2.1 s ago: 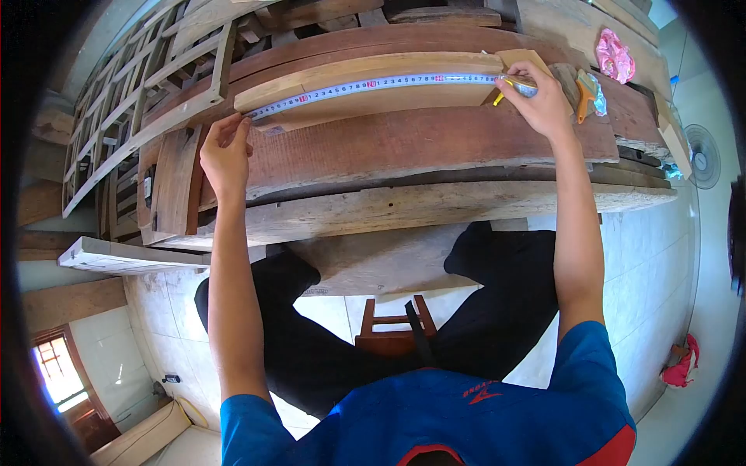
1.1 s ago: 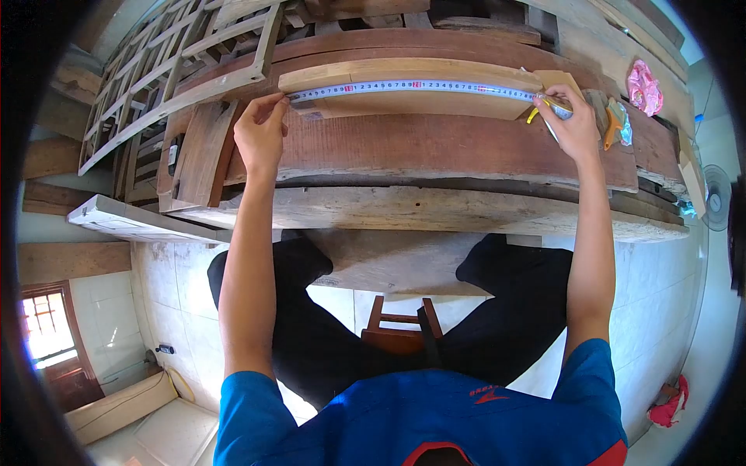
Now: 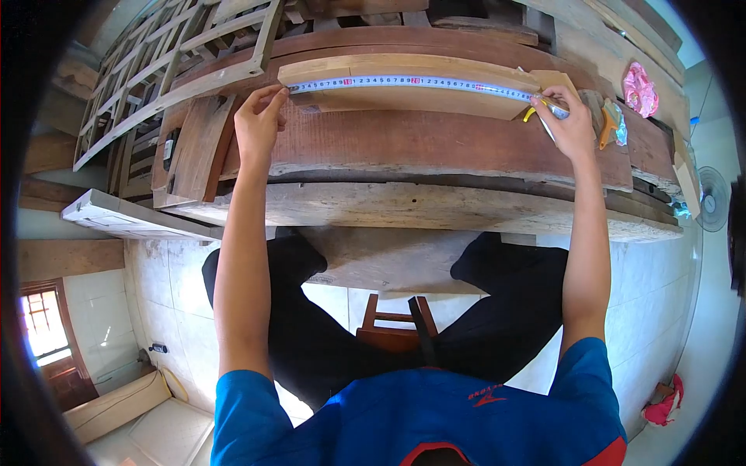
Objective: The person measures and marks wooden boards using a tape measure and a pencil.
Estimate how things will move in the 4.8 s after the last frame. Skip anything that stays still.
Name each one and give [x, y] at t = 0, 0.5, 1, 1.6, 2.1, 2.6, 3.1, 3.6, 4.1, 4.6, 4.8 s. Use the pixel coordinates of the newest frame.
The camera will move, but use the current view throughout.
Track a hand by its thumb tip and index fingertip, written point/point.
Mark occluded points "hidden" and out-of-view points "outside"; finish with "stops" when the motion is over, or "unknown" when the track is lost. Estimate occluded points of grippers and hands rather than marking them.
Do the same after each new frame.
yellow tape measure: [554, 107] [556, 109] [559, 109] [557, 111] [553, 110] [567, 109] [577, 95] [575, 91] [570, 86] stops
left hand: [285, 91]/[283, 89] [284, 92]/[283, 89] [283, 96]/[282, 86] [285, 100]/[282, 88] [284, 99]/[282, 88] [270, 90]/[268, 83] [272, 79]/[271, 75] [276, 75]/[275, 70] [279, 76]/[276, 67] [279, 82]/[276, 69] [278, 82]/[276, 69]
right hand: [534, 101]/[546, 96] [533, 104]/[547, 97] [536, 103]/[554, 91] [532, 108]/[555, 92] [530, 110]/[549, 92] [541, 104]/[561, 92] [550, 92]/[570, 85] [548, 80]/[569, 71] [551, 76]/[564, 70] [546, 83]/[566, 71] [546, 85]/[568, 72]

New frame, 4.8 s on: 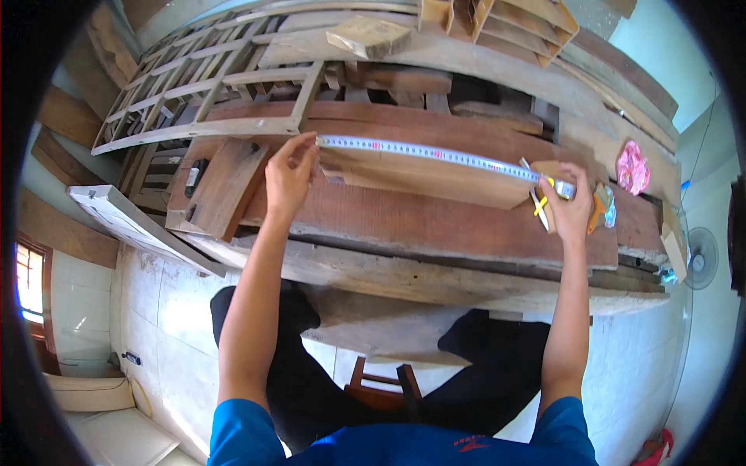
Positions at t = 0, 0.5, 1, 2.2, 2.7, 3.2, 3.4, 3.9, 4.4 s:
yellow tape measure: [561, 188] [560, 189] [558, 185] [563, 187] [563, 189] [590, 194] [614, 208] [589, 189] [566, 177]
left hand: [315, 150]/[315, 136] [316, 149]/[315, 138] [314, 149]/[314, 137] [311, 146]/[312, 137] [313, 148]/[315, 136] [311, 100]/[314, 86] outside [329, 68]/[337, 61] [322, 131]/[326, 128]
right hand: [544, 181]/[564, 168] [544, 182]/[560, 172] [545, 178]/[560, 170] [544, 178]/[560, 174] [543, 179]/[561, 173] [566, 178]/[577, 180] [585, 182]/[589, 187] [576, 170]/[584, 176] [558, 161]/[567, 169]

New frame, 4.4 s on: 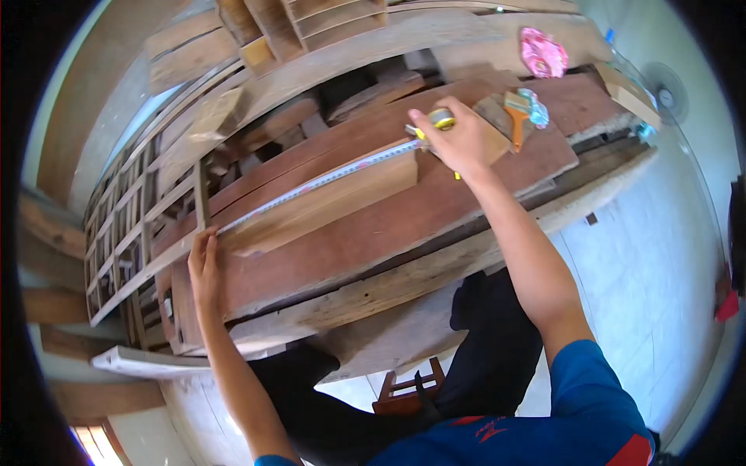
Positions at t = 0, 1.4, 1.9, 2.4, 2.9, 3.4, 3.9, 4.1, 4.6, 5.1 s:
yellow tape measure: [435, 122] [403, 136] [401, 128] [467, 114] [466, 124] [467, 123] [462, 116] [477, 81] [86, 85] [132, 55]
long light wooden board: [324, 200] [324, 200] [324, 200] [324, 200] [324, 200] [274, 112] [297, 132] [291, 139] [292, 155] [267, 164]
left hand: [211, 234]/[216, 227] [216, 244]/[217, 237] [212, 245]/[211, 237] [209, 156]/[207, 142] [386, 169]/[382, 140] [193, 87]/[171, 78] [209, 124]/[169, 94] [207, 144]/[153, 103] [211, 169]/[140, 132] [210, 167]/[143, 132]
right hand: [411, 116]/[435, 113] [405, 132]/[422, 113] [411, 122]/[422, 109] [463, 92]/[478, 101] [452, 119]/[468, 111] [456, 119]/[468, 115] [453, 112]/[464, 108] [469, 79]/[484, 63] [97, 130]/[76, 84] [147, 90]/[120, 56]

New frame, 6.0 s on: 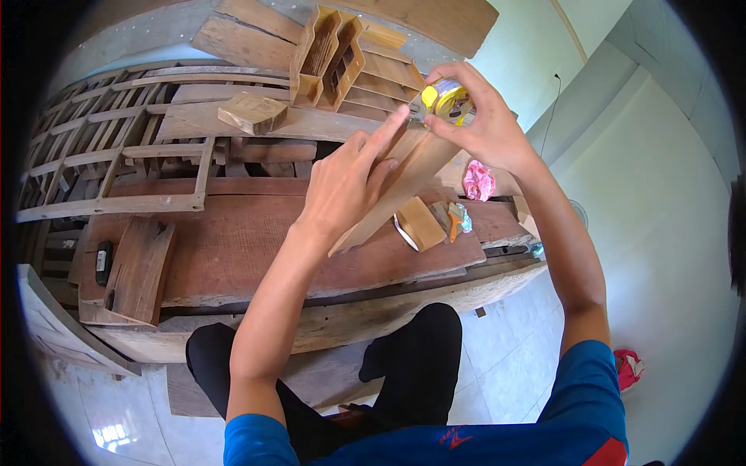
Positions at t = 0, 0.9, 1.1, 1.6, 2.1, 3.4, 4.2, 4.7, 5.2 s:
yellow tape measure: [446, 101] [505, 139] [508, 141] [503, 137] [448, 80] [381, 235] [376, 239] stops
long light wooden board: [399, 184] [444, 188] [442, 192] [399, 191] [347, 177] [263, 205] [269, 195] stops
left hand: [389, 167]/[400, 115] [374, 173]/[379, 122] [372, 179]/[371, 126] [331, 172]/[319, 117] [281, 160]/[254, 110] [200, 174]/[164, 149] [199, 178]/[165, 156] stops
right hand: [431, 120]/[434, 84] [487, 142]/[502, 116] [489, 145]/[504, 120] [479, 139]/[498, 110] [427, 87]/[437, 55] [373, 247]/[373, 228] [367, 249]/[366, 234] stops

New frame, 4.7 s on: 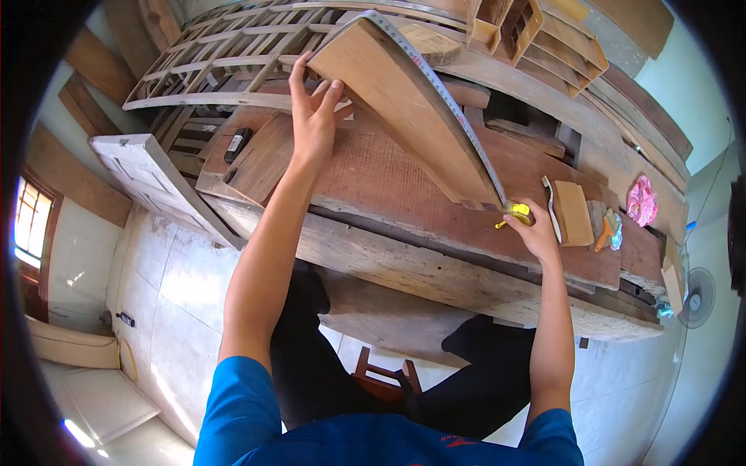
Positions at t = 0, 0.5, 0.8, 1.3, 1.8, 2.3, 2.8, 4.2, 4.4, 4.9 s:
yellow tape measure: [520, 213] [519, 211] [528, 200] [574, 194] [539, 184] [528, 188] [509, 194] [546, 234] [549, 233] [519, 224]
long light wooden board: [408, 114] [412, 110] [406, 109] [411, 106] [413, 95] [394, 103] [412, 114] [447, 175] [448, 181] [452, 181]
left hand: [338, 82]/[311, 56] [338, 80]/[310, 57] [334, 83]/[303, 61] [355, 70]/[320, 48] [373, 49]/[350, 27] [331, 66]/[308, 56] [381, 101]/[363, 58] [362, 131]/[378, 140] [362, 132]/[374, 142] [466, 210]/[463, 211]
right hand: [506, 218]/[511, 204] [506, 213]/[512, 198] [519, 202]/[525, 191] [573, 185]/[570, 181] [527, 181]/[530, 173] [510, 192]/[522, 175] [506, 187]/[498, 182] [537, 242]/[536, 225] [538, 243]/[537, 225] [504, 232]/[507, 213]

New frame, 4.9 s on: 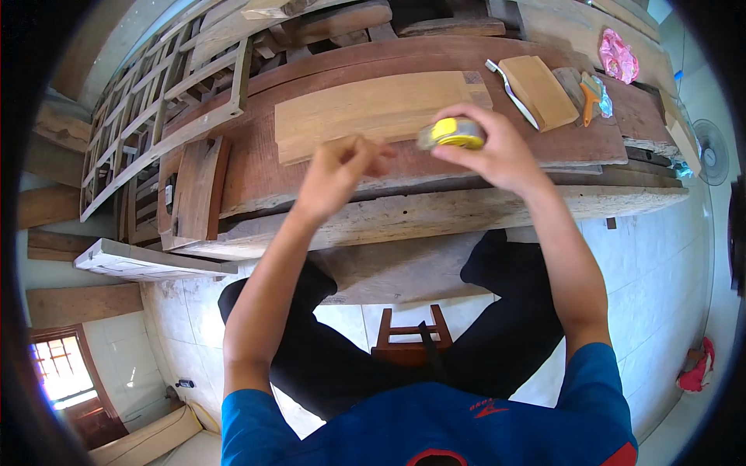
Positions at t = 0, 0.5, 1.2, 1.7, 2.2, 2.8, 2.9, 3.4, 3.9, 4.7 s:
yellow tape measure: [456, 134] [457, 120] [524, 119] [516, 115] [514, 116] [517, 117] [518, 117] [524, 121] [520, 109] [509, 106]
left hand: [380, 147]/[382, 147] [335, 126]/[334, 120] [280, 157]/[273, 147] [279, 156]/[269, 147] [279, 156]/[269, 151] [278, 156]/[276, 151] stops
right hand: [436, 153]/[435, 126] [445, 141]/[442, 118] [515, 133]/[513, 115] [508, 125]/[508, 104] [507, 108]/[511, 106] [511, 114]/[511, 109] [510, 113]/[511, 109] [520, 126]/[525, 109] [517, 109]/[519, 89] [600, 183]/[603, 170]

